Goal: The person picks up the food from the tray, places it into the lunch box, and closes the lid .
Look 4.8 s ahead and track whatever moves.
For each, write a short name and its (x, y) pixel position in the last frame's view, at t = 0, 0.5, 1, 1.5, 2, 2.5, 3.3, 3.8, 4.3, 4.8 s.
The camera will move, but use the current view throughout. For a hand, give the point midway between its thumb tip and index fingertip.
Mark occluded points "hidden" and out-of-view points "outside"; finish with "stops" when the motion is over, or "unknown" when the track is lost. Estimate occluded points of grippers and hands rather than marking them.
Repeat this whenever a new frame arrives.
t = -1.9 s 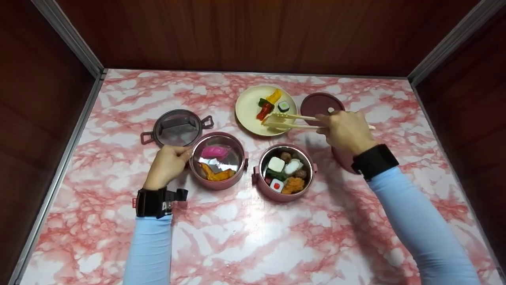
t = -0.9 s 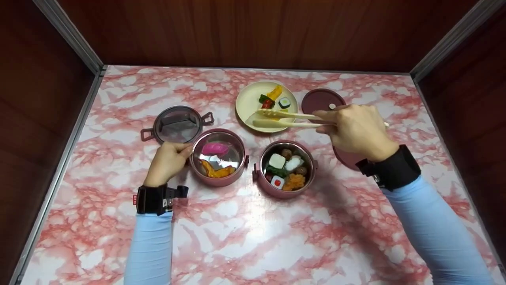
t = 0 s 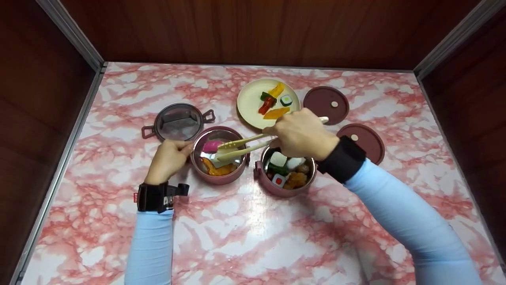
pale yellow tongs: (261, 141) (259, 144) (265, 133) (300, 102) (321, 98) (326, 99) (317, 105) stops
right hand: (274, 140) (274, 142) (276, 132) (309, 101) (332, 98) (334, 103) (329, 111) stops

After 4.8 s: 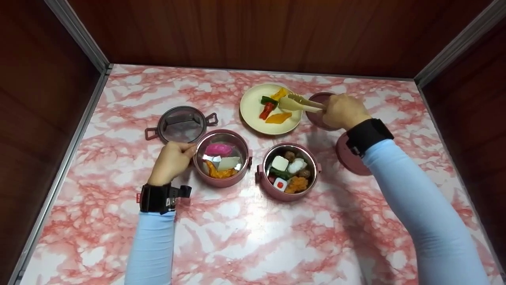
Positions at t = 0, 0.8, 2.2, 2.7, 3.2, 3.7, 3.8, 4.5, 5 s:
pale yellow tongs: (319, 108) (322, 107) (254, 151) (256, 151) (269, 126) (306, 110) (310, 112) (323, 114) (317, 115)
sushi roll with green center: (283, 103) (283, 103) (210, 157) stops
right hand: (330, 113) (333, 110) (265, 149) (267, 150) (280, 125) (315, 113) (318, 115) (333, 113) (329, 116)

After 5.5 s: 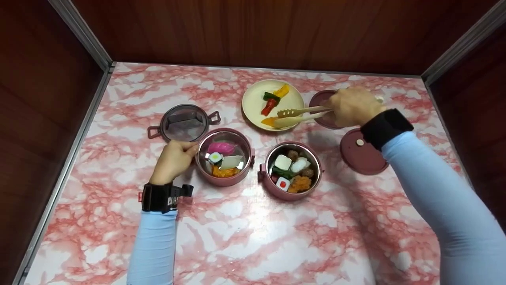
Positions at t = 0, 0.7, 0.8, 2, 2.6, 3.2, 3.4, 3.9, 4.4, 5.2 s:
pale yellow tongs: (320, 112) (322, 110) (323, 109) (281, 138) (267, 150) (277, 130) (288, 110) (318, 115) (324, 105) (315, 104)
orange food slice: (274, 121) (275, 114) (273, 112) (226, 147) (226, 167) stops
right hand: (331, 116) (335, 113) (337, 113) (292, 136) (286, 149) (289, 130) (302, 112) (329, 115) (334, 109) (322, 107)

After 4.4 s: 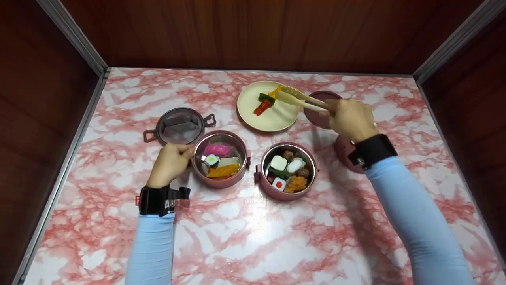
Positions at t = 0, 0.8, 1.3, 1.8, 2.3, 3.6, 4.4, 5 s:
pale yellow tongs: (318, 105) (308, 104) (315, 106) (312, 105) (279, 137) (263, 149) (280, 113) (297, 102)
green pepper piece: (266, 98) (268, 99) (273, 102) (261, 100) (227, 141) (237, 151) stops
right hand: (327, 109) (316, 108) (329, 111) (322, 110) (287, 139) (277, 151) (290, 115) (306, 98)

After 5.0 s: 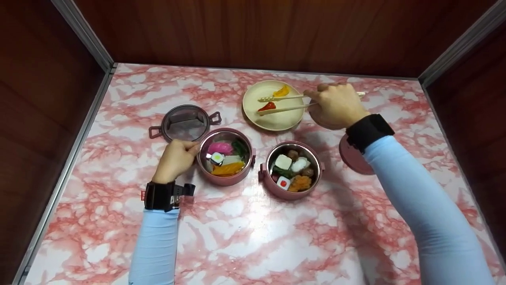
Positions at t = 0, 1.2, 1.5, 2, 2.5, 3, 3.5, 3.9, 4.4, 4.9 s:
pale yellow tongs: (304, 101) (312, 111) (311, 118) (316, 129) (316, 132) (309, 131) (277, 151) (268, 158) (275, 158) (304, 135)
red pepper piece: (266, 108) (272, 106) (274, 106) (279, 114) (276, 112) (272, 114) (229, 138) (229, 149) (231, 153) (231, 153)
right hand: (313, 97) (322, 114) (322, 122) (327, 134) (330, 136) (322, 133) (295, 154) (282, 158) (289, 158) (320, 138)

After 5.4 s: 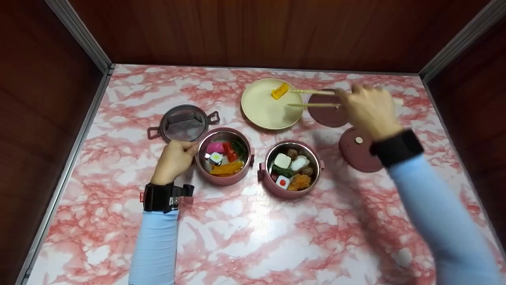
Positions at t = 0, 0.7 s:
pale yellow tongs: (332, 99) (311, 73)
right hand: (344, 96) (319, 68)

